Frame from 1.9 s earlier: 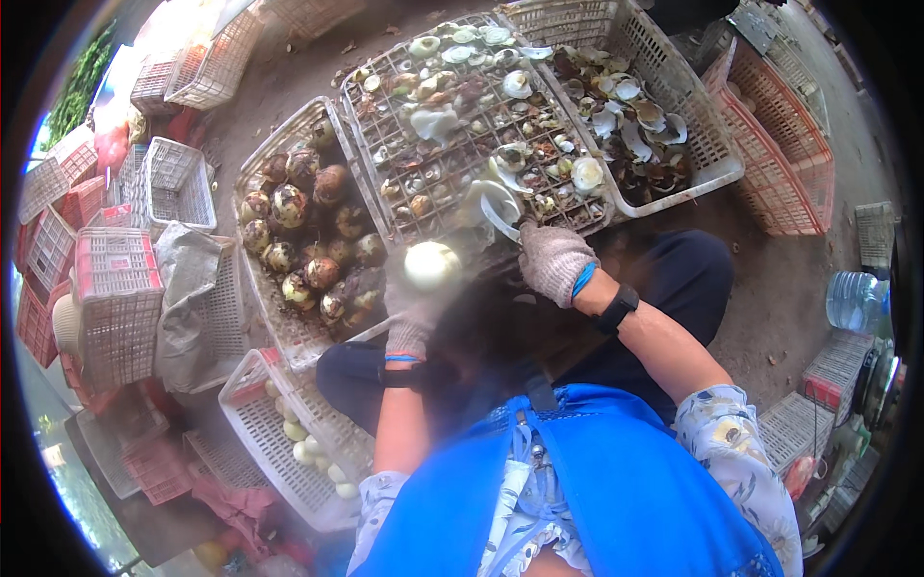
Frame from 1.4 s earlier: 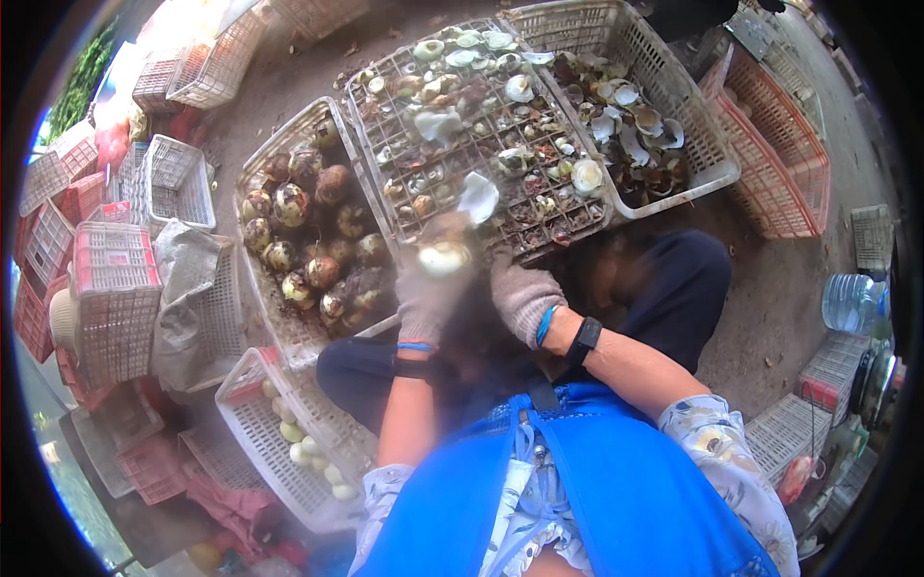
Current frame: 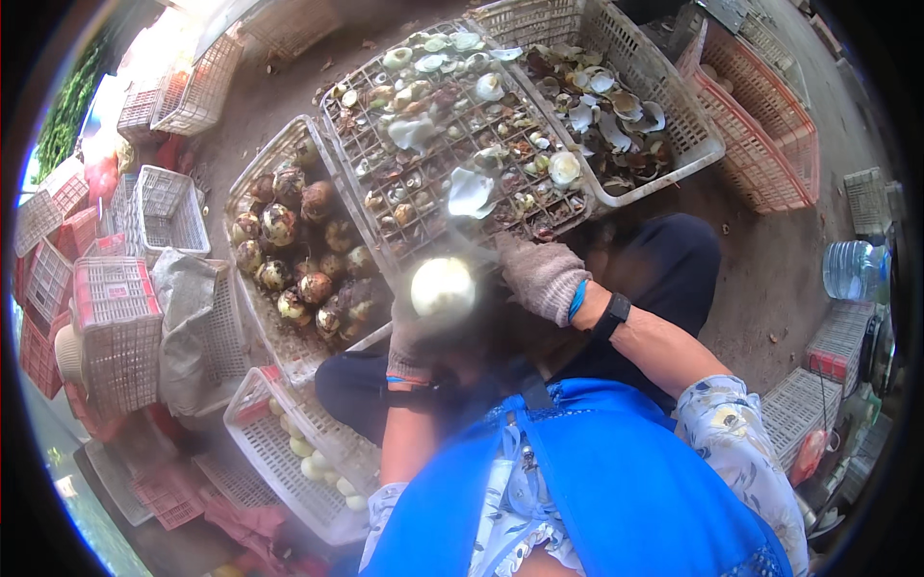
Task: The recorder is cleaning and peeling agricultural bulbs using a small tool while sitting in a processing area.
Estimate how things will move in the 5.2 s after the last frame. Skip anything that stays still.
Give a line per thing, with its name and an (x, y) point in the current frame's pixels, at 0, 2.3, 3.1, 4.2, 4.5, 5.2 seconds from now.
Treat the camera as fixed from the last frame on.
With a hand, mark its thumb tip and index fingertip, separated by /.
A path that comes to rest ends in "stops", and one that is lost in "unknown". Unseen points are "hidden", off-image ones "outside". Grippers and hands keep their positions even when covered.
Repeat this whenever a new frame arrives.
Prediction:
small curved knife: (478, 242) (595, 101) (479, 262) (504, 257) (506, 253) hidden
large pale onion: hidden (272, 247) (433, 246) (460, 229) (465, 228) (428, 214)
left hand: (459, 305)/(432, 265) (285, 265)/(257, 228) (460, 274)/(408, 227) (492, 255)/(432, 206) (491, 256)/(441, 206) (443, 242)/(413, 192)
right hand: (516, 271)/(511, 248) (593, 138)/(604, 134) (488, 296)/(483, 266) (515, 278)/(523, 259) (520, 280)/(530, 273) (489, 262)/(498, 260)

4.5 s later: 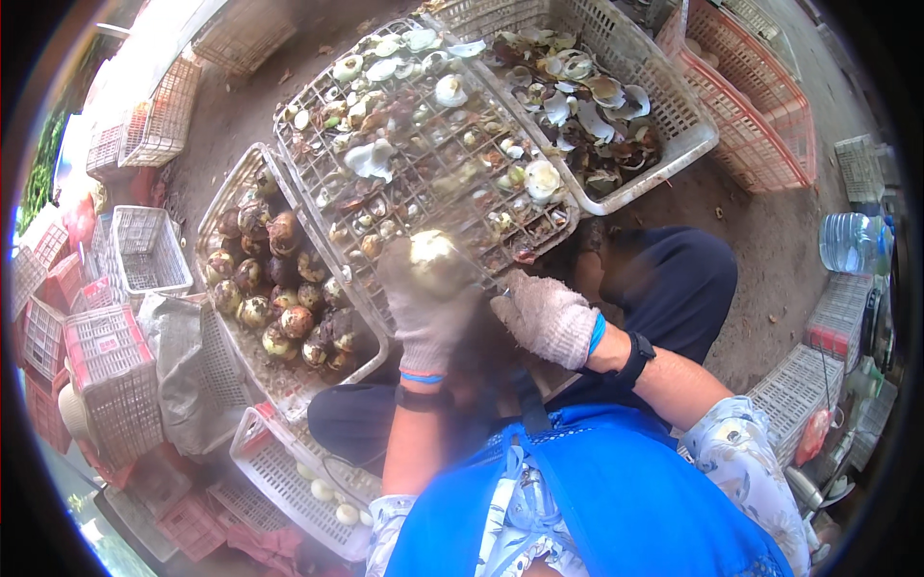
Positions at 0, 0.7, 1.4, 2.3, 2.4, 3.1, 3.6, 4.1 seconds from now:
small curved knife: (484, 281) hidden hidden (462, 271) (457, 266) (467, 157) (444, 274) (443, 280)
large pale onion: (436, 260) (396, 245) (405, 259) (388, 253) (386, 255) (398, 288) stops
left hand: (468, 285)/(407, 239) (415, 274)/(377, 223) (421, 278)/(395, 234) (385, 261)/(370, 231) (391, 269)/(370, 236) (393, 303)/(371, 269) (429, 306)/(380, 245) (412, 300)/(362, 260)
right hand: (501, 310)/(512, 299) (468, 289)/(478, 283) (483, 303)/(485, 291) (463, 310)/(477, 293) (447, 295)/(464, 268) (448, 234)/(450, 219) (433, 298)/(435, 272) (443, 299)/(446, 264)

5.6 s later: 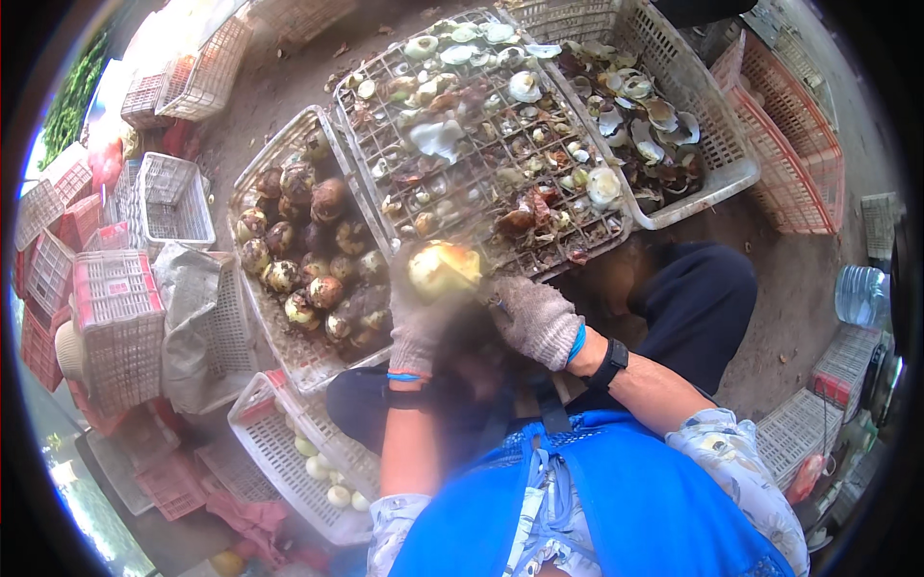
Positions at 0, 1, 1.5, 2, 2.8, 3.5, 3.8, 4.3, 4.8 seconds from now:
small curved knife: (485, 293) (518, 277) (511, 257) (502, 233) (512, 240) (483, 231) (469, 227) (488, 252) hidden
large pale onion: (442, 270) (437, 272) (412, 269) (463, 256) (445, 267) (436, 250) (442, 262) (466, 268) (468, 251)
left hand: (465, 292)/(412, 246) (444, 293)/(405, 247) (401, 287)/(372, 257) (436, 268)/(430, 248) (472, 292)/(419, 252) (460, 273)/(416, 234) (465, 292)/(422, 243) (482, 276)/(452, 244) (483, 271)/(453, 235)
right hand: (499, 310)/(493, 293) (534, 308)/(540, 302) (539, 201)/(532, 179) (486, 273)/(486, 254) (515, 259)/(518, 235) (519, 257)/(530, 219) (469, 258)/(468, 243) (490, 259)/(475, 235) (482, 255)/(472, 217)

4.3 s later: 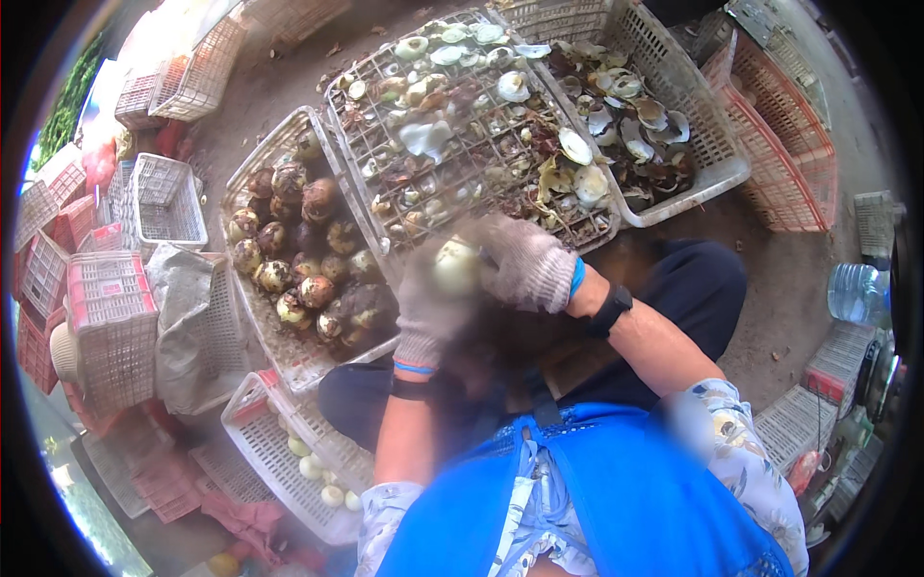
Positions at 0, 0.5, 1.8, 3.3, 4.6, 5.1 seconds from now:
small curved knife: (478, 251) hidden hidden hidden (496, 179) (500, 185)
large pale onion: (456, 267) (459, 250) (453, 254) (259, 452) hidden hidden
brown-skinned onion: hidden hidden hidden hidden (381, 300) (393, 278)
broad cream onion peel: hidden hidden (536, 137) (494, 149) hidden hidden
left hand: (473, 275)/(442, 243) (473, 270)/(443, 234) (476, 273)/(430, 234) (249, 465)/(249, 442) (365, 291)/(365, 284) (371, 271)/(383, 263)
right hand: (480, 258)/(465, 234) (472, 255)/(463, 217) (559, 143)/(574, 118) (527, 139)/(531, 132) (494, 204)/(501, 190) (489, 207)/(498, 187)

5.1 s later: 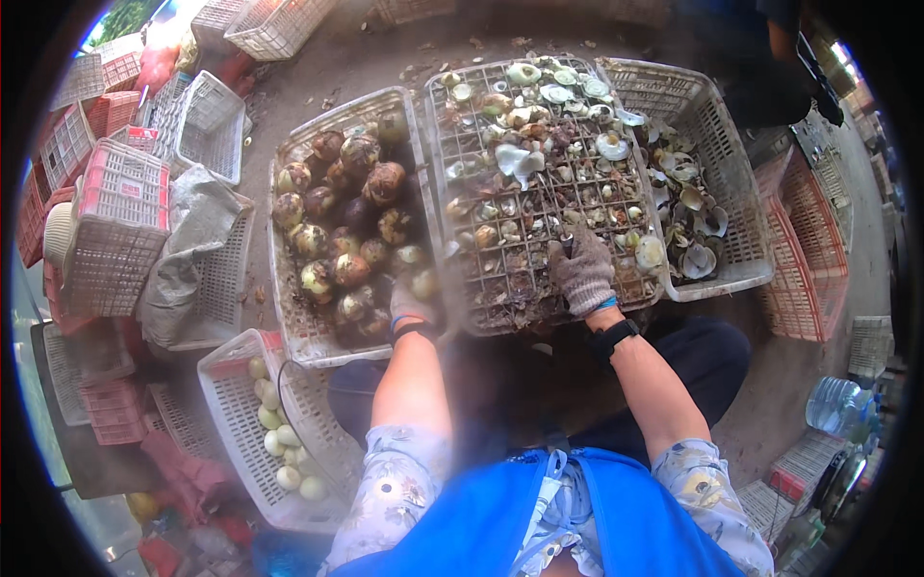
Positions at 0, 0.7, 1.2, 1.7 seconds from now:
small curved knife: (562, 226) (564, 229) (650, 240) (700, 225)
brown-skinned onion: (420, 284) (516, 240) (626, 238) (632, 202)
left hand: (400, 272)/(414, 267) (503, 267)/(501, 210) (597, 218)/(593, 205) (622, 242)/(587, 191)
right hand: (546, 244)/(558, 228) (552, 271)/(536, 247) (643, 284)/(604, 243) (661, 268)/(660, 226)

